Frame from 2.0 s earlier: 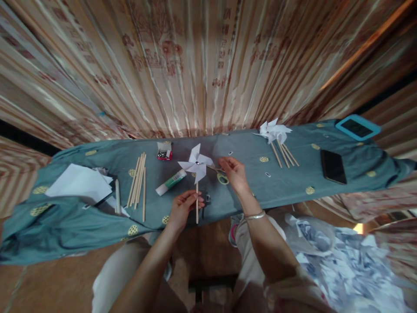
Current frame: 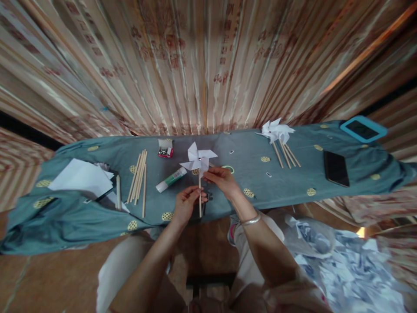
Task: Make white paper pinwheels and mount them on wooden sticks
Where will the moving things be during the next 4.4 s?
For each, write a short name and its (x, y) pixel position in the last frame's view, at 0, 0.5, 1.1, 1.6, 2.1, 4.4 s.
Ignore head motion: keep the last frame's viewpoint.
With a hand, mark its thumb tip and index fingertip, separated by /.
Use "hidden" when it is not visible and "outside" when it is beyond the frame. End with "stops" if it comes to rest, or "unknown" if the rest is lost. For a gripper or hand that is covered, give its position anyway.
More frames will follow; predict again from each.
white paper pinwheel on wooden stick: (199, 163) (204, 161) (233, 155) (269, 135) (272, 134) (270, 137)
left hand: (204, 188)/(203, 189) (210, 185)/(208, 186) (226, 189)/(222, 188) (231, 197)/(227, 194) (231, 197)/(227, 194) unknown
right hand: (201, 173)/(203, 176) (202, 180)/(205, 181) (226, 173)/(228, 177) (273, 150)/(275, 150) (270, 141)/(278, 140) (217, 174)/(218, 167)

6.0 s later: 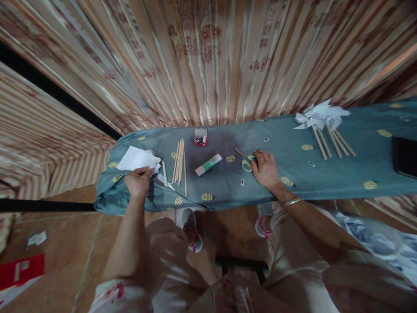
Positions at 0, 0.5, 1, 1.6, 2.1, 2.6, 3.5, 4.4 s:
white square paper sheet: (138, 160) (139, 160) (185, 148) (243, 175) (239, 178) (236, 172) stops
left hand: (152, 169)/(149, 169) (149, 167)/(148, 168) (178, 154)/(177, 153) (233, 164)/(226, 167) (232, 163)/(233, 163) (231, 169)/(234, 162) (229, 175)/(231, 167) (241, 194)/(240, 176)
right hand: (251, 161)/(252, 155) (251, 161)/(251, 155) (243, 164)/(247, 153) (255, 154)/(256, 144) (253, 181)/(248, 161) (247, 178)/(246, 181) (244, 171)/(243, 172) (242, 170)/(242, 172)

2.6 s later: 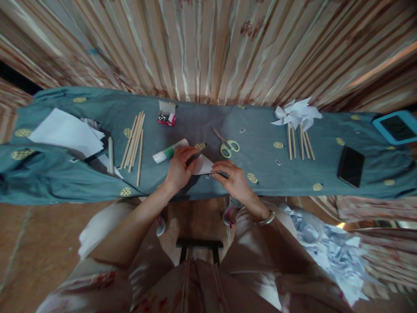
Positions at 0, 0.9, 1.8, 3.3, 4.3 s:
left hand: (196, 161)/(201, 153) (193, 168)/(197, 158) (204, 189)/(206, 169) (204, 189)/(206, 170) (185, 195)/(183, 177)
right hand: (212, 173)/(210, 176) (210, 164)/(210, 165) (210, 162)/(209, 164) (209, 168)/(210, 162) (223, 167)/(217, 161)

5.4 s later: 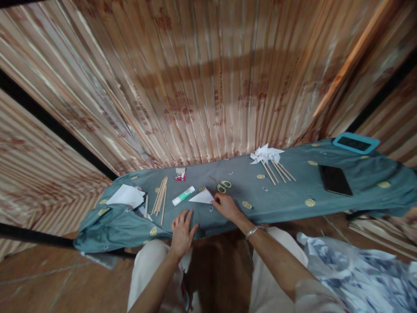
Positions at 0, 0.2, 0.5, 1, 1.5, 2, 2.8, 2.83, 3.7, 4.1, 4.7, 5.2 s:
white square paper sheet: (203, 197) (205, 196) (204, 196) (212, 202) (210, 210) (209, 208) (208, 208) (207, 208) (208, 209) (207, 207) stops
left hand: (194, 223)/(192, 211) (195, 220)/(192, 205) (205, 214)/(212, 200) (205, 209)/(212, 210) (202, 218)/(207, 217) (200, 219)/(204, 217) (199, 213)/(201, 209) (200, 213)/(201, 209) (202, 214)/(203, 212) (212, 226)/(214, 210) stops
right hand: (214, 202)/(214, 202) (214, 202)/(213, 203) (213, 206)/(211, 207) (222, 209)/(214, 207) (218, 209)/(213, 208) (217, 208)/(214, 208) (215, 205)/(215, 208) stops

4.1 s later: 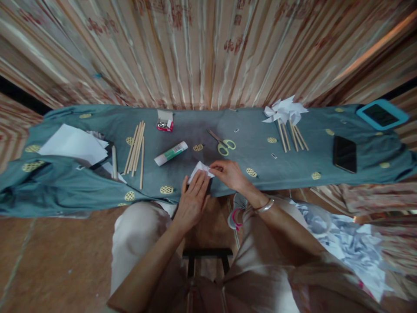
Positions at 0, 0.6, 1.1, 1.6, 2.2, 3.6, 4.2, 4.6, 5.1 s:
white square paper sheet: (200, 170) (200, 170) (201, 169) (201, 168) (201, 169) (200, 173) (199, 172) (200, 158) (204, 152)
left hand: (207, 193)/(210, 177) (209, 194)/(207, 175) (209, 193)/(207, 174) (209, 193)/(208, 175) (207, 194)/(209, 175) (185, 204)/(183, 184) (183, 204)/(181, 186) (183, 168)/(180, 160) (204, 160)/(202, 163)
right hand: (210, 170)/(208, 170) (209, 169)/(207, 168) (210, 169)/(208, 167) (207, 172)/(208, 166) (206, 174)/(210, 165) (222, 170)/(215, 166) (213, 172)/(210, 172) (214, 165)/(213, 162) (219, 156)/(216, 153)

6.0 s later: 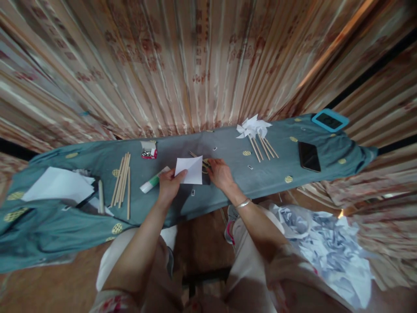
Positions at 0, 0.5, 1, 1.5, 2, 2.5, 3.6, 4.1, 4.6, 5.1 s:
white square paper sheet: (189, 170) (179, 165) (177, 163) (170, 160) (171, 160) (176, 162) (177, 162) (177, 162) (180, 163) (182, 165)
green-handled scissors: (205, 163) (205, 168) (205, 171) (202, 176) (197, 184) stops
left hand: (188, 170)/(185, 170) (177, 165)/(176, 165) (175, 163)/(173, 162) (169, 161)/(167, 160) (170, 161)/(168, 160) (174, 163)/(171, 162) (175, 163)/(172, 163) (175, 163)/(172, 164) (177, 165)/(175, 165) (179, 166)/(178, 165)
right hand: (207, 169)/(206, 163) (210, 174)/(210, 172) (204, 171)/(205, 169) (204, 178)/(201, 174) (198, 194)/(193, 187) stops

